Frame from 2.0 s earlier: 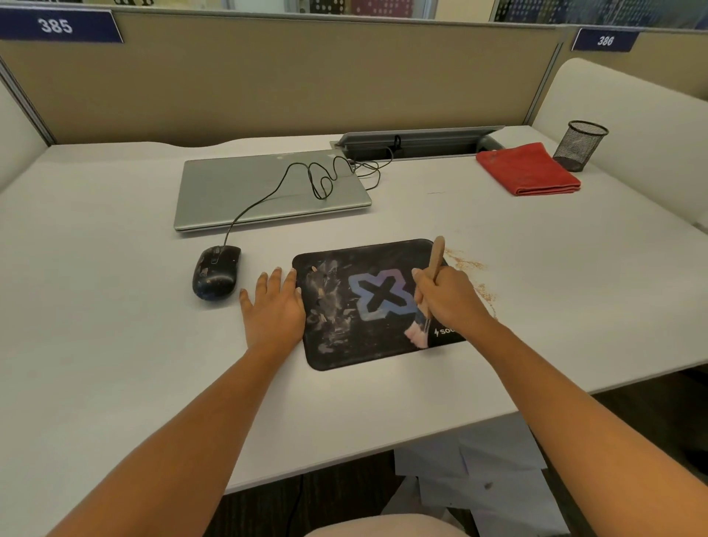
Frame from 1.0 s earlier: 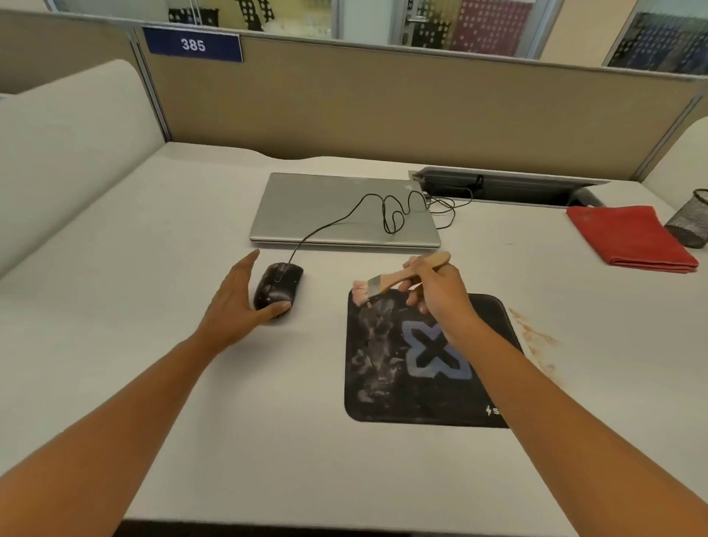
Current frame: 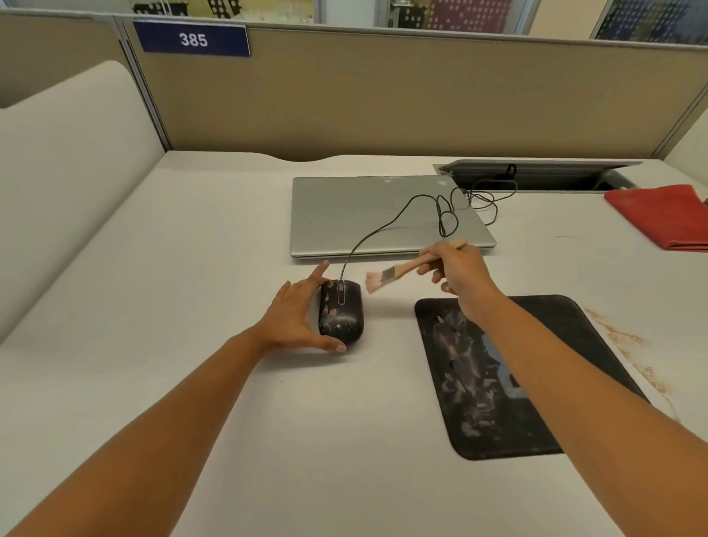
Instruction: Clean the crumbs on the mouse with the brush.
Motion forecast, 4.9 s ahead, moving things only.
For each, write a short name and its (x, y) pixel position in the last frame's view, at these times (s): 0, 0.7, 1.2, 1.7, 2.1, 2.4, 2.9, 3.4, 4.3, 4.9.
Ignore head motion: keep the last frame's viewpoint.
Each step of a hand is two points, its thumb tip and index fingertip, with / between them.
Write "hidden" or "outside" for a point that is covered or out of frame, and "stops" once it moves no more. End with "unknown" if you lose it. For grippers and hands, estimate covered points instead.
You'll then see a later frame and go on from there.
wooden-handled brush: (414, 264) (393, 262) (393, 264) (384, 279) (384, 305) (401, 293) (378, 300) (397, 301) (406, 266) (391, 249)
left hand: (346, 344)/(326, 260) (347, 344)/(327, 263) (348, 343)/(328, 262) (349, 344)/(329, 263) (346, 342)/(328, 264) (348, 343)/(330, 264) (330, 316)/(324, 263) (340, 328)/(327, 265) stops
right hand: (432, 247)/(417, 254) (411, 243)/(398, 254) (410, 237)/(394, 252) (399, 252)/(385, 271) (396, 278)/(385, 293) (411, 268)/(400, 280) (390, 269)/(377, 290) (410, 271)/(396, 290) (419, 238)/(406, 256) (402, 224)/(394, 240)

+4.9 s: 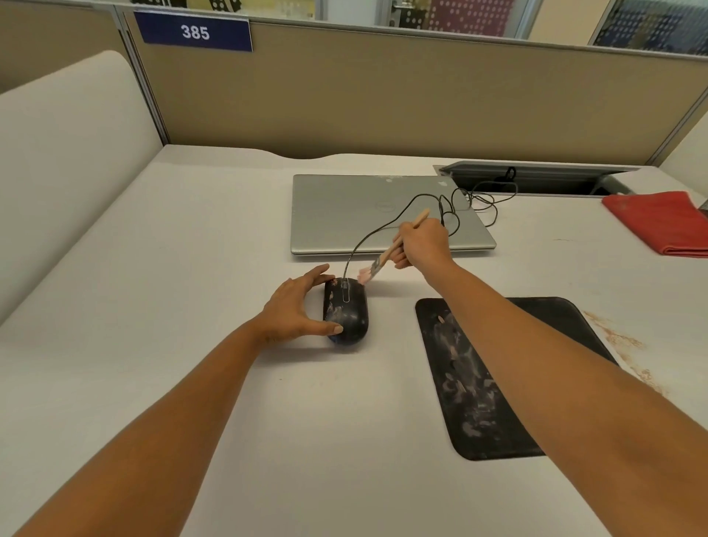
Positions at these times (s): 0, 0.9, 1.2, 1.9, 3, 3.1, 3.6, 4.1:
wooden-handled brush: (393, 248) (387, 297) (381, 295) (388, 309) (393, 265) (400, 266) (433, 280) (433, 304)
left hand: (340, 328)/(328, 265) (343, 329)/(328, 266) (340, 348)/(330, 266) (327, 327)/(330, 267) (344, 332)/(330, 263) (344, 331)/(330, 264) (343, 318)/(328, 259) (424, 282)/(430, 298)
right hand: (404, 223)/(396, 238) (397, 265)/(383, 288) (390, 267)/(376, 289) (398, 276)/(385, 300) (398, 251)/(389, 256) (407, 252)/(398, 258) (442, 271)/(433, 268) (437, 326)/(437, 288)

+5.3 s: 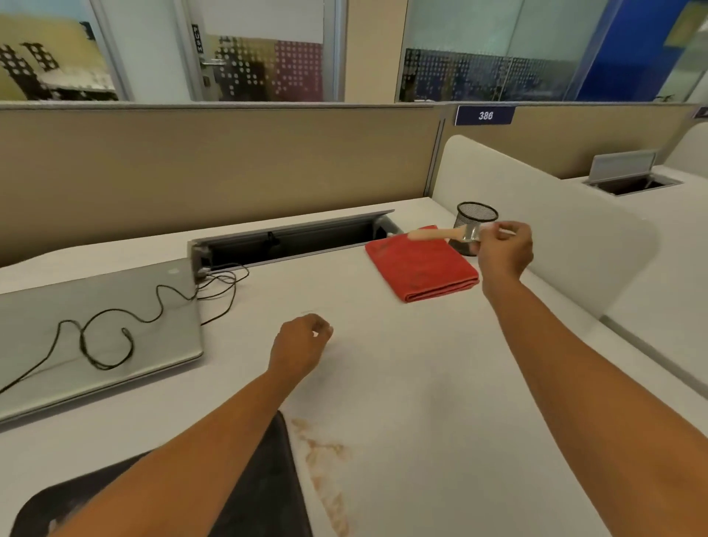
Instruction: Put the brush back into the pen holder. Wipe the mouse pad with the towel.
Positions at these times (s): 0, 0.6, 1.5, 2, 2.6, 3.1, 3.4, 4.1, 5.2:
wooden-handled brush: (456, 234) (497, 199) (477, 224) stops
red towel: (421, 265) (421, 265) (415, 265) (386, 263) (259, 338) (171, 460) outside outside outside
left hand: (328, 324)/(326, 325) (357, 310)/(350, 292) (357, 309)/(351, 291) (345, 292)/(337, 286) (241, 326)/(232, 291) (7, 504)/(45, 463) outside/(10, 497) outside/(30, 482) outside/(30, 488)
right hand: (491, 226)/(497, 227) (514, 192)/(513, 190) (425, 269)/(444, 260) (389, 249)/(399, 246) (285, 303)/(282, 311) (151, 433)/(182, 385) outside/(141, 439) outside outside/(60, 507)

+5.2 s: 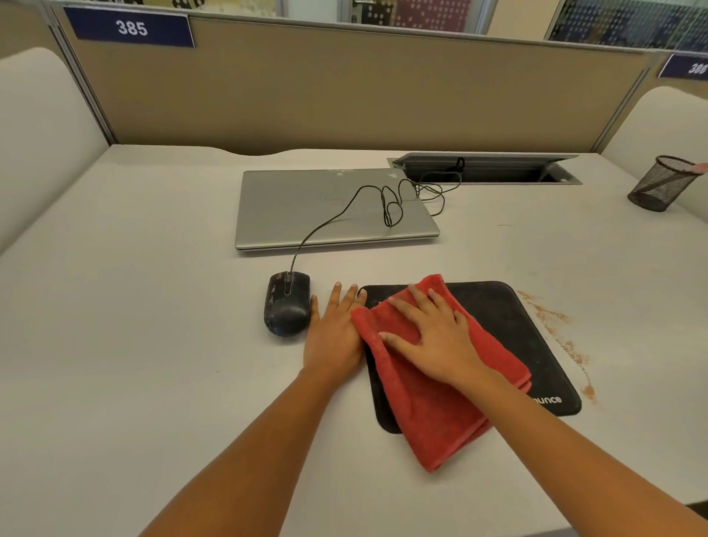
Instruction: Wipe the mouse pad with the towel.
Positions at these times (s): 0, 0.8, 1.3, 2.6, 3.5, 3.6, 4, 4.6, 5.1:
red towel: (437, 371) (454, 383) (445, 364) (474, 381) (462, 390) (467, 402) (501, 404) (517, 400) (499, 412)
left hand: (369, 322)/(363, 283) (359, 307)/(362, 282) stops
right hand: (382, 326)/(389, 296) (400, 357)/(401, 310) (406, 337)/(383, 328) (441, 324)/(414, 311) (385, 376)/(374, 353) (401, 399)/(380, 383) (454, 387)/(437, 400) (463, 347)/(440, 356) (459, 414)/(427, 333)

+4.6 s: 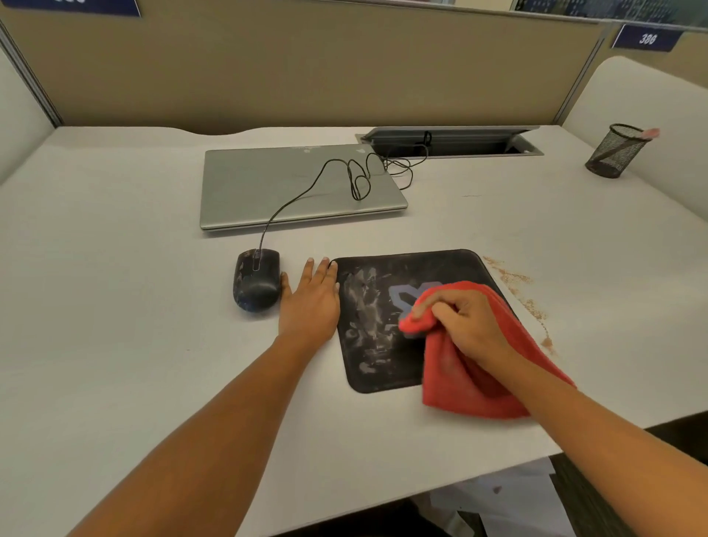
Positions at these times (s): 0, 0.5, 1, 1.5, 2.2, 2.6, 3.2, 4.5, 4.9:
red towel: (481, 353) (464, 365) (449, 350) (401, 335) (422, 308) (413, 301) (386, 316) (413, 295) (410, 300)
right hand: (430, 310)/(409, 320) (427, 369)/(396, 298) (421, 329)/(423, 313) (380, 298)/(396, 253) (398, 275)/(395, 239) (388, 271)/(388, 241) (344, 295)/(367, 252) (405, 272)/(399, 282) (385, 250)/(392, 250)

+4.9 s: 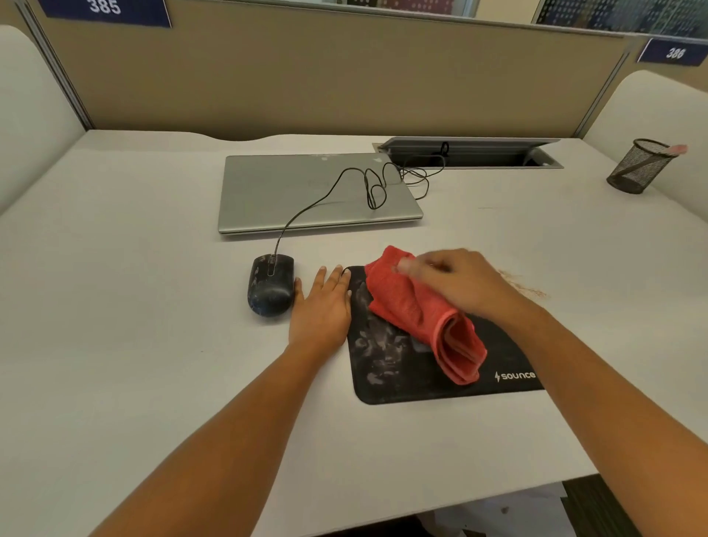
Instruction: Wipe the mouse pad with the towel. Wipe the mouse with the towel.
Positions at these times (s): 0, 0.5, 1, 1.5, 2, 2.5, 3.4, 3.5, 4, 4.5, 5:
red towel: (423, 312) (411, 300) (423, 319) (437, 372) (422, 373) (488, 364) (278, 306) (244, 316) (141, 261) (195, 281) (197, 289)
left hand: (347, 287)/(345, 264) (348, 288)/(346, 264) (347, 287)/(346, 263) (347, 289)/(345, 264) (345, 289)/(342, 261) (349, 292)/(344, 263) (282, 241)/(286, 245) (243, 250)/(253, 256) (148, 202)/(132, 193) (263, 248)/(243, 235) (268, 266)/(272, 244)
right hand: (399, 262)/(406, 261) (395, 288)/(387, 251) (407, 299)/(381, 279) (418, 361)/(386, 367) (399, 354)/(378, 348) (465, 341)/(453, 317) (245, 299)/(257, 249) (218, 312)/(226, 254) (261, 249)/(268, 229) (246, 315)/(278, 250) (249, 316)/(273, 251)

